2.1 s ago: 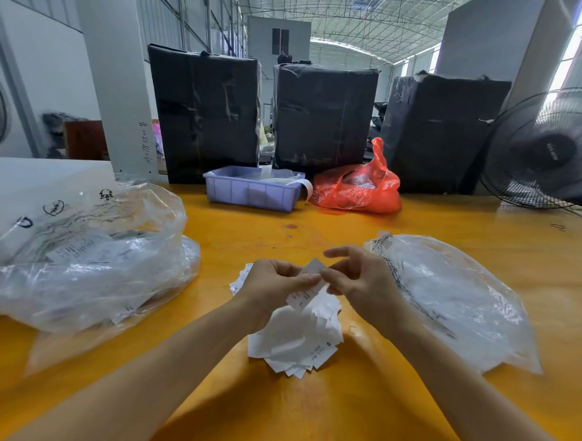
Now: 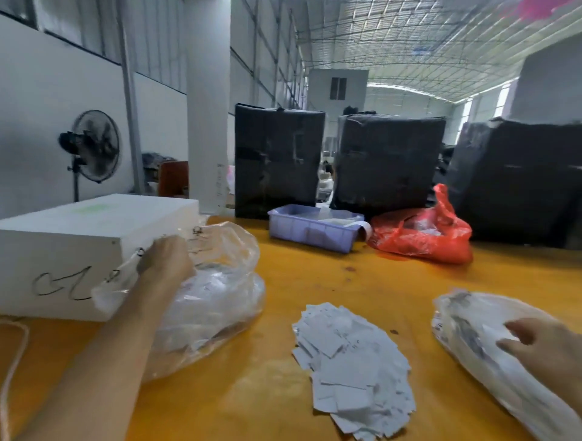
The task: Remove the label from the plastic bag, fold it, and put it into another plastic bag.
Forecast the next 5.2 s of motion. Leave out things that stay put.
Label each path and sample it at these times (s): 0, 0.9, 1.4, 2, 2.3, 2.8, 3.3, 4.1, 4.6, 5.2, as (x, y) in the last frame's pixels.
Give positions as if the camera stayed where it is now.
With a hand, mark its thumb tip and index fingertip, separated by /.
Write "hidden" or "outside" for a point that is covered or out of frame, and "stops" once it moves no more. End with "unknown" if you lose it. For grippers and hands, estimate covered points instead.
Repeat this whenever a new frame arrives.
small clear plastic sleeve: hidden hidden (513, 333) (374, 325) (393, 327) (393, 331) (388, 320) (337, 294) (350, 295) (363, 321)
white printed label marked M: hidden hidden hidden hidden hidden hidden hidden (365, 375) (393, 320) (405, 315)

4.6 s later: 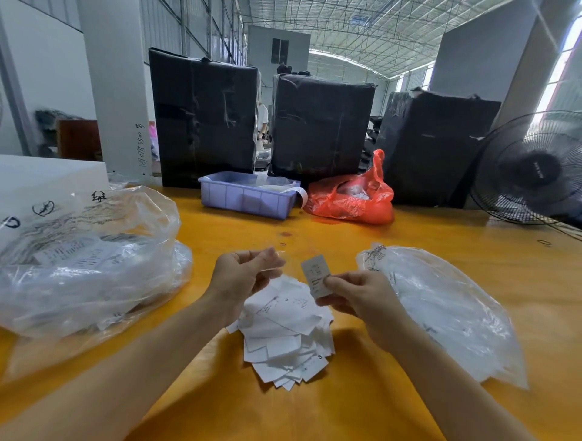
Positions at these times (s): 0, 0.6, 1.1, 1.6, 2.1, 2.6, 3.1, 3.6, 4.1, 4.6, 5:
small clear plastic sleeve: (276, 256) (288, 279) (300, 281) (304, 289) (305, 287) (307, 286) stops
white printed label marked M: (316, 275) (327, 270) (333, 276) (324, 270) (325, 276) (328, 272) (329, 270) (331, 269) (333, 266) (328, 271) (326, 275)
left hand: (276, 249)/(277, 256) (305, 288)/(294, 271) (309, 283)/(305, 283) (319, 304)/(308, 294) (317, 300)/(310, 290) (314, 290)/(314, 290) (314, 296)/(308, 284) stops
right hand: (324, 281)/(318, 283) (323, 284)/(325, 268) (333, 268)/(328, 267) (323, 262)/(327, 257) (322, 268)/(323, 263) (325, 263)/(326, 259) (324, 261)/(325, 259) (326, 260)/(328, 258) (328, 258)/(332, 253) (323, 262)/(323, 259) (323, 265)/(323, 263)

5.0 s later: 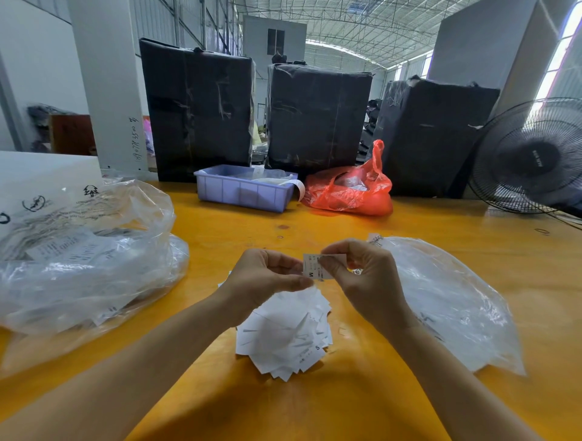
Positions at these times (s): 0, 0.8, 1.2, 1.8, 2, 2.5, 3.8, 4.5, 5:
small clear plastic sleeve: (304, 273) (303, 276) (307, 279) (286, 284) (290, 284) (304, 280) (123, 201) hidden hidden
white printed label marked M: (323, 266) (315, 279) (309, 281) (285, 286) (289, 286) (304, 282) (123, 201) hidden hidden
left hand: (311, 286)/(306, 272) (304, 268)/(297, 260) (311, 275)/(304, 266) (297, 258)/(287, 260) (305, 253)/(297, 260) (300, 282)/(295, 289) (116, 193)/(102, 199) (172, 227)/(182, 217) (264, 278)/(275, 272)
right hand: (319, 256)/(319, 254) (315, 269)/(318, 271) (313, 264)/(313, 259) (293, 281)/(292, 260) (302, 278)/(305, 270) (316, 269)/(322, 263) (369, 228)/(365, 219) (416, 275)/(411, 278) (416, 262)/(412, 269)

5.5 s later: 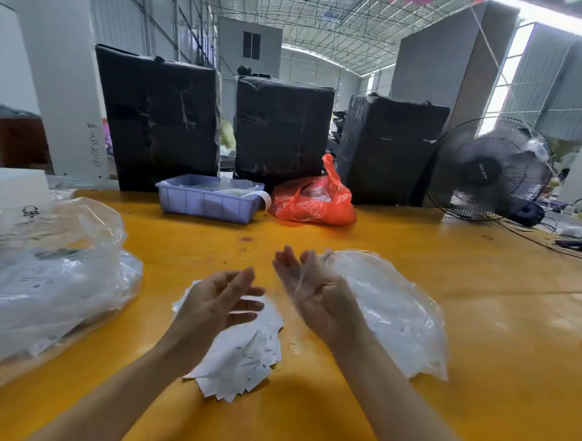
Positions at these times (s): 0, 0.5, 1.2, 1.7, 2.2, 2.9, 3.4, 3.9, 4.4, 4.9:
small clear plastic sleeve: (298, 275) (258, 298) (259, 285) (231, 288) (227, 280) (248, 295) (233, 290) (209, 282) (218, 285) (235, 289)
white printed label marked XL: hidden hidden hidden hidden hidden hidden hidden (230, 336) (229, 339) (272, 290)
left hand: (261, 276)/(259, 279) (268, 316)/(268, 315) (261, 303)/(257, 302) (238, 296)/(230, 290) (239, 282)/(232, 291) (246, 288)/(246, 290) (233, 293)/(224, 288) (215, 284)/(200, 281) (223, 288)/(210, 283) (241, 294)/(227, 282)
right hand: (301, 253)/(296, 259) (258, 276)/(255, 272) (292, 249)/(276, 252) (371, 283)/(371, 272) (362, 281)/(372, 277) (258, 290)/(253, 294) (255, 282)/(258, 290) (248, 327)/(254, 328) (236, 324)/(256, 338) (274, 283)/(270, 280)

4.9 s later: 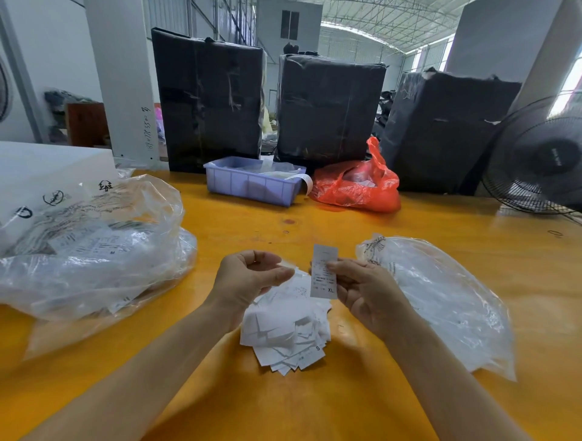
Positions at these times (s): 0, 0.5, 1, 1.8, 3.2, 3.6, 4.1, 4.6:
small clear plastic sleeve: (287, 267) (288, 273) (292, 279) (293, 274) (292, 274) (288, 273) (293, 280) (298, 275)
white printed label marked XL: (324, 271) (329, 257) (321, 263) (326, 260) (327, 261) (323, 265) (303, 281) (301, 274)
left hand: (293, 273)/(280, 260) (301, 282)/(285, 268) (304, 291)/(293, 274) (308, 283)/(298, 268) (308, 282)/(295, 267) (302, 280)/(291, 267) (303, 283)/(293, 269) (302, 274)/(286, 259)
right hand: (326, 265)/(322, 262) (316, 263)/(326, 252) (310, 268)/(315, 262) (314, 263)/(320, 257) (315, 261)/(321, 258) (313, 267)/(317, 262) (308, 271)/(295, 280) (315, 265)/(310, 251)

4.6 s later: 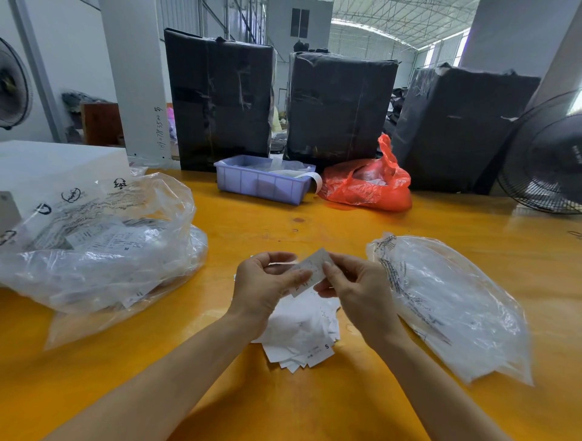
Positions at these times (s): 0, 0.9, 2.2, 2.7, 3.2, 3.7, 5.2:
small clear plastic sleeve: (307, 273) (301, 284) hidden hidden hidden hidden hidden
white printed label marked XL: (310, 272) (301, 284) hidden hidden hidden hidden hidden
left hand: (311, 272)/(296, 256) (304, 259)/(303, 266) (96, 234)/(91, 236) (220, 215)/(226, 207) (291, 279)/(303, 269) (290, 279)/(301, 268) (318, 278)/(315, 287)
right hand: (324, 263)/(319, 249) (316, 271)/(310, 256) (410, 296)/(422, 302) (435, 249)/(434, 242) (397, 282)/(407, 282) (419, 273)/(440, 266) (320, 268)/(324, 260)

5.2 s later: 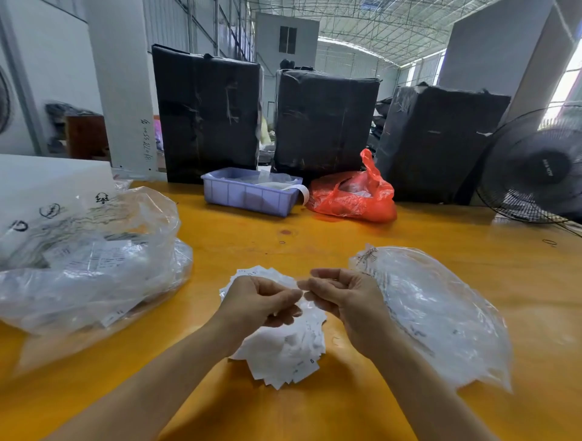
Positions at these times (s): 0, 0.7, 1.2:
small clear plastic sleeve: (303, 289) (261, 260) (253, 258)
left hand: (303, 292)/(300, 301) (267, 262)/(263, 261) (247, 248)/(250, 256)
right hand: (304, 282)/(309, 273) (285, 301)/(289, 283) (306, 283)/(297, 291)

